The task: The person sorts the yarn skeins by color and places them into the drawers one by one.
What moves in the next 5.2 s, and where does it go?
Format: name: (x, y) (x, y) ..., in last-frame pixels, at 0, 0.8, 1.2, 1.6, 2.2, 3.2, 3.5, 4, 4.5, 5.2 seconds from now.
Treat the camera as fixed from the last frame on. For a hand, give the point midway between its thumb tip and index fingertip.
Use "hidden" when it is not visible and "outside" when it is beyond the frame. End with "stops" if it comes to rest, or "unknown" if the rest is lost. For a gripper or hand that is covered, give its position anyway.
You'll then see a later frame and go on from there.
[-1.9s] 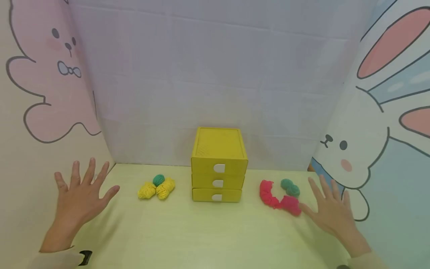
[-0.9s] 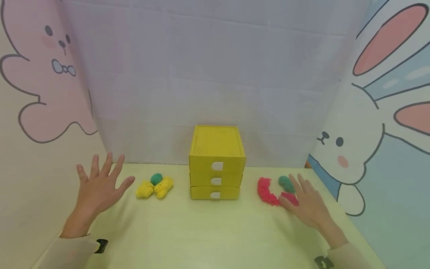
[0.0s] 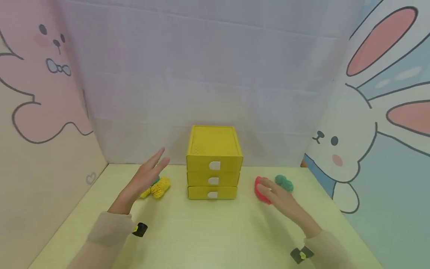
top yellow drawer: (214, 164) (214, 164) (214, 164) (214, 164) (214, 164) (214, 165) (214, 164) (214, 166) (214, 168) (214, 173)
left hand: (164, 152) (184, 146) (189, 144) stops
right hand: (257, 183) (230, 179) (221, 174) (215, 171) (212, 168) (209, 167) (209, 167) (210, 168) (211, 171) (210, 179)

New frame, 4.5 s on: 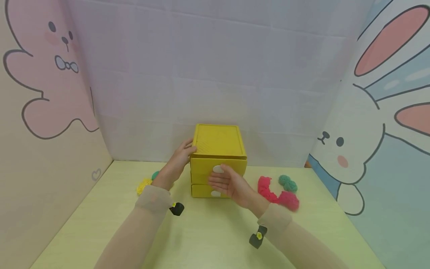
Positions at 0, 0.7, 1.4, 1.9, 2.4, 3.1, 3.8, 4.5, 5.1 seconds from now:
top yellow drawer: (218, 167) (218, 171) (219, 176) (219, 178) stops
right hand: (215, 170) (214, 177) (215, 185) (215, 190) (215, 193) (218, 201) (257, 203) (265, 184) (256, 186)

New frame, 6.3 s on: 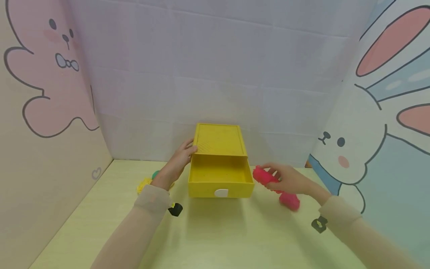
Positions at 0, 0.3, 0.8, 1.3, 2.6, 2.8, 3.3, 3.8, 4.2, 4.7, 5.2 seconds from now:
long red yarn skein: (267, 179) (268, 170) (242, 160) (224, 166) (209, 174) stops
right hand: (261, 179) (261, 170) (237, 161) (217, 165) (202, 174) (204, 173) (219, 165) (250, 162) (268, 176) (280, 188) (286, 197)

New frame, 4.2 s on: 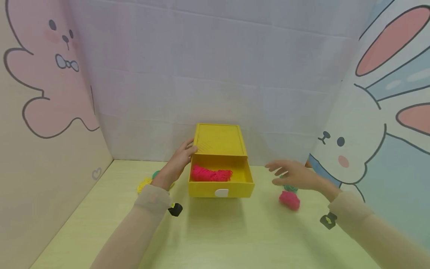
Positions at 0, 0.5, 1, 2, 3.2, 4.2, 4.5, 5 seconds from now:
round pink yarn skein: (290, 200) (290, 200) (290, 200) (288, 201) (272, 176) (240, 167) (235, 171) (231, 173)
right hand: (268, 176) (280, 188) (286, 197) (285, 202) (268, 178) (235, 169) (230, 174) (225, 177)

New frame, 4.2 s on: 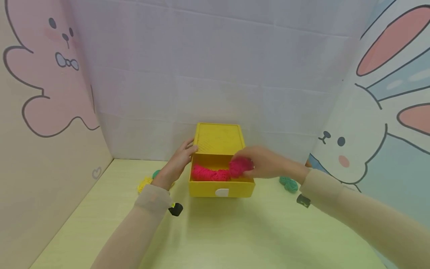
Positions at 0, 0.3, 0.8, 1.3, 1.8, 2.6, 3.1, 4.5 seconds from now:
round pink yarn skein: (241, 167) (236, 170) (232, 172) (235, 172) stops
right hand: (236, 168) (231, 173) (226, 176) (225, 174) (232, 162) (254, 167) (246, 194) (222, 194)

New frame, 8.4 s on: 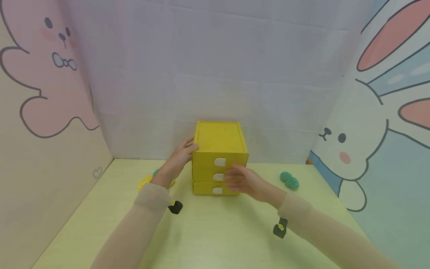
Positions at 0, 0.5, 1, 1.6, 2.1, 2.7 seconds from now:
right hand: (228, 170) (231, 175) (226, 181) (218, 178) (215, 178) (215, 180)

